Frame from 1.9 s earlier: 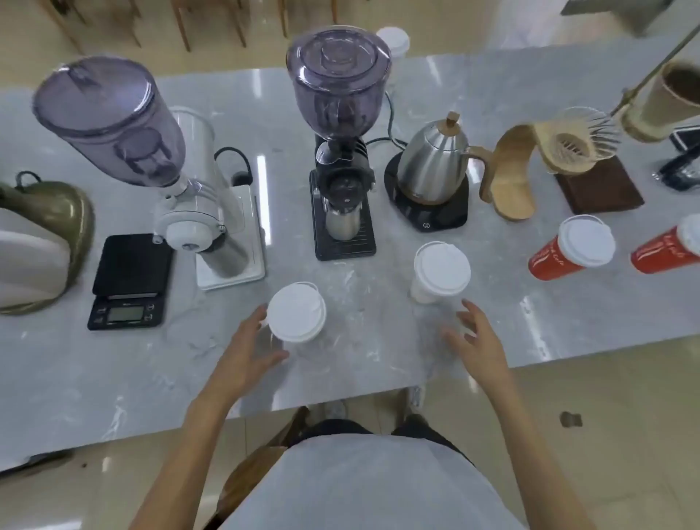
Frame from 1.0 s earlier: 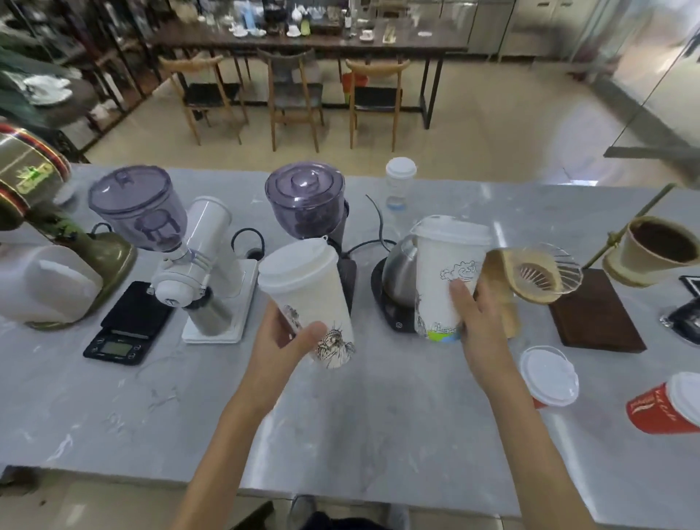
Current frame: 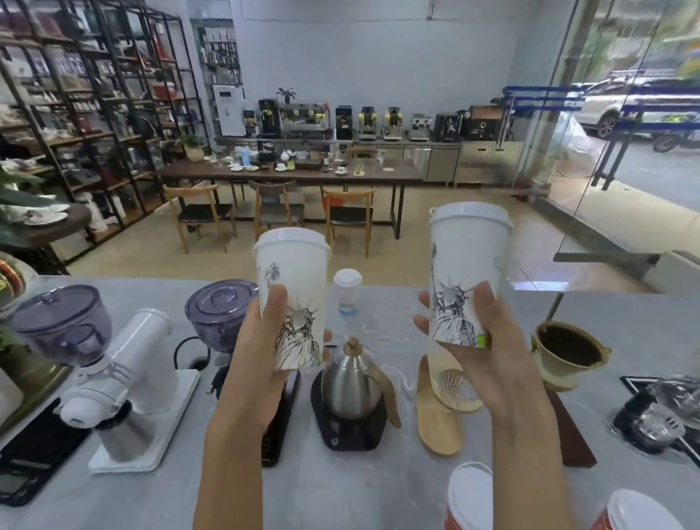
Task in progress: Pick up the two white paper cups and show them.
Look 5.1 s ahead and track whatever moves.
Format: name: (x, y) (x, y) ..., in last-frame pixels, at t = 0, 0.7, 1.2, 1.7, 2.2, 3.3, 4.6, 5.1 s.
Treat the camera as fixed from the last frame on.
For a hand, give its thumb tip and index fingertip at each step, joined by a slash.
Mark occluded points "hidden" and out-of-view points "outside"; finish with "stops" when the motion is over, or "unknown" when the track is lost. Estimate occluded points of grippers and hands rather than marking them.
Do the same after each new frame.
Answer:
white paper cup with lid: (294, 298) (325, 291) (318, 278) (320, 279) (315, 273) (333, 292) (331, 290) (321, 292)
white paper cup with lid: (466, 274) (442, 286) (447, 285) (441, 282) (444, 286) (460, 290) (466, 291) (465, 295)
left hand: (285, 286)/(301, 287) (317, 293)/(340, 288) (310, 285)/(328, 272) (294, 281)/(331, 273) (317, 283)/(328, 270) (351, 331)/(328, 303) (324, 286)/(347, 278) (312, 288)/(334, 276)
right hand: (472, 286)/(449, 268) (460, 284)/(431, 287) (467, 294)/(453, 275) (450, 294)/(436, 287) (455, 300)/(437, 292) (475, 299)/(454, 292) (496, 293)/(445, 289) (497, 291)/(438, 301)

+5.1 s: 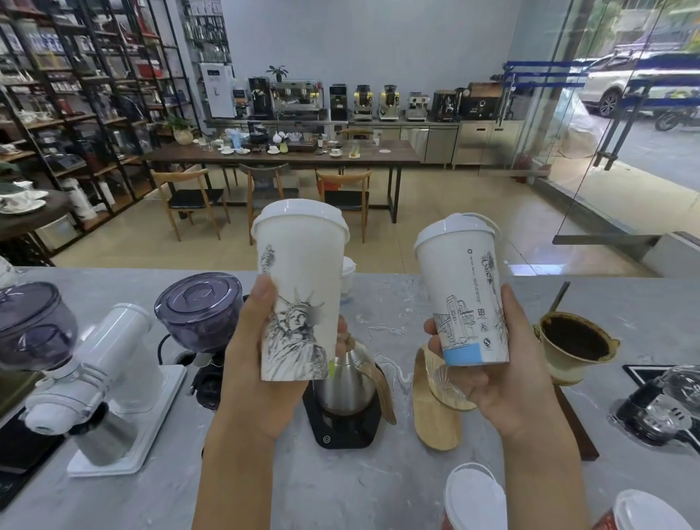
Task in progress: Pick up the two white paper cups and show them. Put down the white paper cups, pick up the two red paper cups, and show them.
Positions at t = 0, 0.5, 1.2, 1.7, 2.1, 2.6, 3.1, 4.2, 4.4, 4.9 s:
white paper cup with lid: (299, 291) (298, 322) (196, 377) outside outside outside outside outside hidden hidden
white paper cup with lid: (465, 290) (442, 304) (366, 379) outside outside outside outside stops
red paper cup with white lid: (474, 503) (474, 503) (474, 503) (474, 503) (474, 503) (474, 503) (474, 503) (474, 503) (474, 503) (505, 479)
red paper cup with white lid: (640, 514) (640, 514) (640, 514) (640, 514) (640, 514) (640, 514) (640, 514) (640, 514) (640, 514) (604, 474)
left hand: (281, 291)/(315, 272) (275, 330)/(315, 308) (203, 424)/(192, 359) outside outside/(84, 504) outside/(91, 512) outside outside/(422, 510) outside/(447, 491) (536, 514)/(472, 444)
right hand: (502, 287)/(435, 298) (471, 307)/(453, 279) (376, 383)/(379, 355) outside outside/(252, 512) outside/(238, 519) outside outside outside (646, 510)/(656, 469)

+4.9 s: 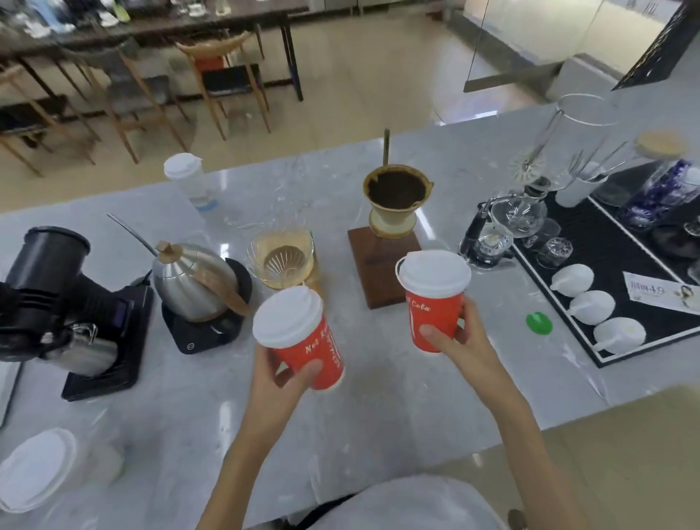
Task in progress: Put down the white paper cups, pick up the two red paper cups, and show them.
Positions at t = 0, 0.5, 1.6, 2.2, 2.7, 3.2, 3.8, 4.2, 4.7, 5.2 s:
red paper cup with white lid: (303, 340) outside (211, 143) (219, 153) (229, 150) (221, 151) (228, 151) (224, 149) (235, 156) (246, 164)
red paper cup with white lid: (434, 303) (420, 30) (406, 136) (395, 141) (409, 143) (405, 139) (406, 143) (416, 148) (415, 148) (401, 146)
left hand: (318, 362)/(283, 318) outside (181, 151)/(234, 140) (186, 152)/(232, 147) (210, 143)/(245, 145) (188, 151)/(238, 141) (202, 145)/(248, 146) (184, 127)/(248, 140) (214, 138)/(246, 150) (254, 167)/(248, 145)
right hand: (422, 328)/(444, 292) (430, 8)/outside (412, 118)/(387, 120) (409, 110)/(361, 124) (426, 111)/(377, 126) (407, 118)/(382, 119) (421, 121)/(374, 131) (443, 131)/(378, 143) (434, 141)/(376, 144) (399, 133)/(392, 120)

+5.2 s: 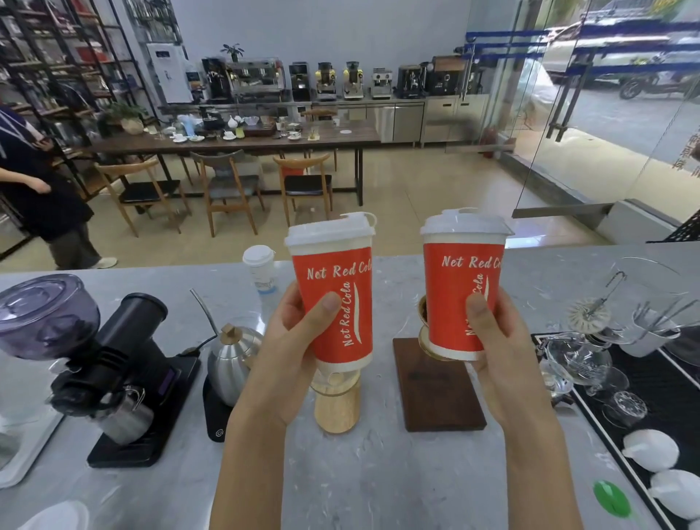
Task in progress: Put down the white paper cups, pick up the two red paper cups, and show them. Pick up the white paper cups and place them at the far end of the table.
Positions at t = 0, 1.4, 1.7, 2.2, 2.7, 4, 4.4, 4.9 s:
red paper cup with white lid: (335, 293) (275, 492) (238, 505) outside (252, 523) (232, 527) stops
red paper cup with white lid: (463, 284) (422, 482) (379, 477) (369, 491) (396, 505) stops
left hand: (346, 302)/(336, 273) (297, 521)/(278, 464) outside/(241, 473) outside/(227, 505) outside/(252, 503) outside outside outside
right hand: (474, 294)/(461, 270) (415, 500)/(415, 468) (365, 507)/(384, 454) outside/(364, 491) outside/(392, 501) outside outside outside

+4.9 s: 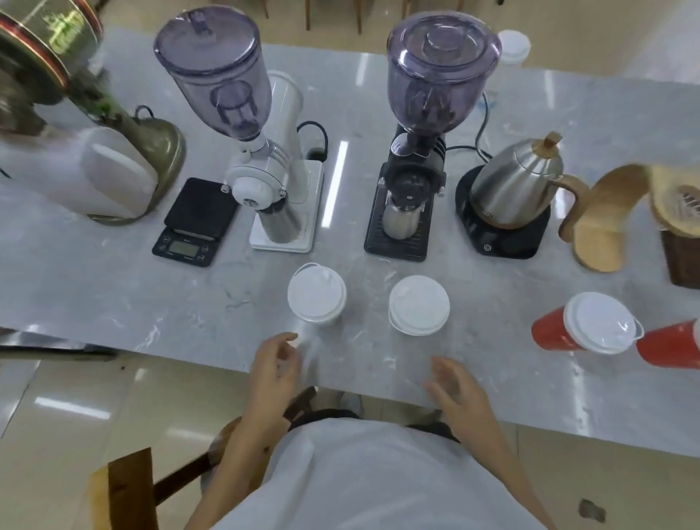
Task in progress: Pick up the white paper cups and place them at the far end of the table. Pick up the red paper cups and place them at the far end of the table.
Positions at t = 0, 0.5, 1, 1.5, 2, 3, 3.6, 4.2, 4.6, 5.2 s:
white paper cup with lid: (318, 296) (323, 290) (355, 325) (425, 317) (538, 293) (621, 37) (584, 70) (578, 76) stops
white paper cup with lid: (417, 307) (414, 300) (440, 342) (512, 364) outside (684, 35) (650, 79) (647, 83) stops
left hand: (300, 354)/(300, 339) (341, 318)/(314, 268) (365, 326)/(349, 290) (429, 300)/(428, 292) (539, 280)/(529, 285) (630, 65)/(601, 25) (587, 96)/(570, 60) (573, 113)/(549, 76) (580, 80)/(581, 85) outside
right hand: (429, 384)/(430, 361) (393, 330)/(425, 282) (427, 342)/(459, 309) (533, 353)/(522, 330) outside/(625, 294) (652, 52)/(682, 34) (618, 98)/(659, 76) (611, 118)/(652, 87) (665, 93)/(672, 98) outside

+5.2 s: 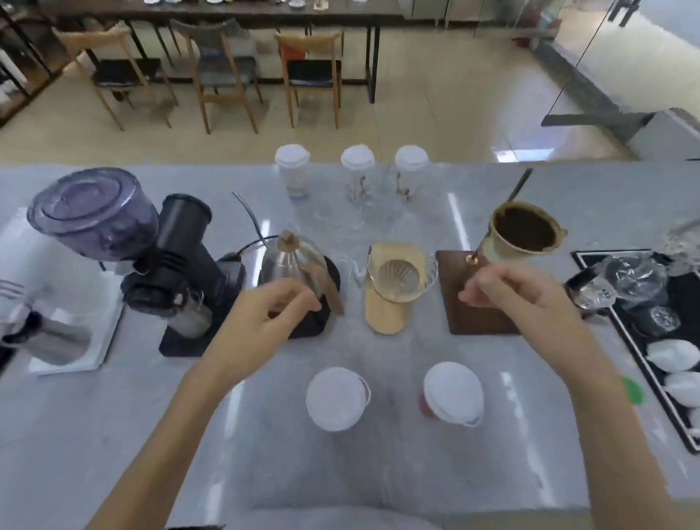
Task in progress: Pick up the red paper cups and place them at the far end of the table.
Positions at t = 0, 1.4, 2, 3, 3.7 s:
red paper cup with white lid: (337, 399) (297, 437) (336, 286) (488, 146) (473, 169)
red paper cup with white lid: (450, 394) (433, 455) (546, 293) (529, 142) (525, 174)
left hand: (310, 295)/(321, 308) (288, 421)/(277, 382) (328, 279)/(300, 223) (503, 147)/(485, 125) (480, 180)/(472, 151)
right hand: (480, 278)/(471, 292) (448, 460)/(470, 418) (580, 300)/(614, 229) (523, 137)/(538, 124) (521, 181)/(543, 165)

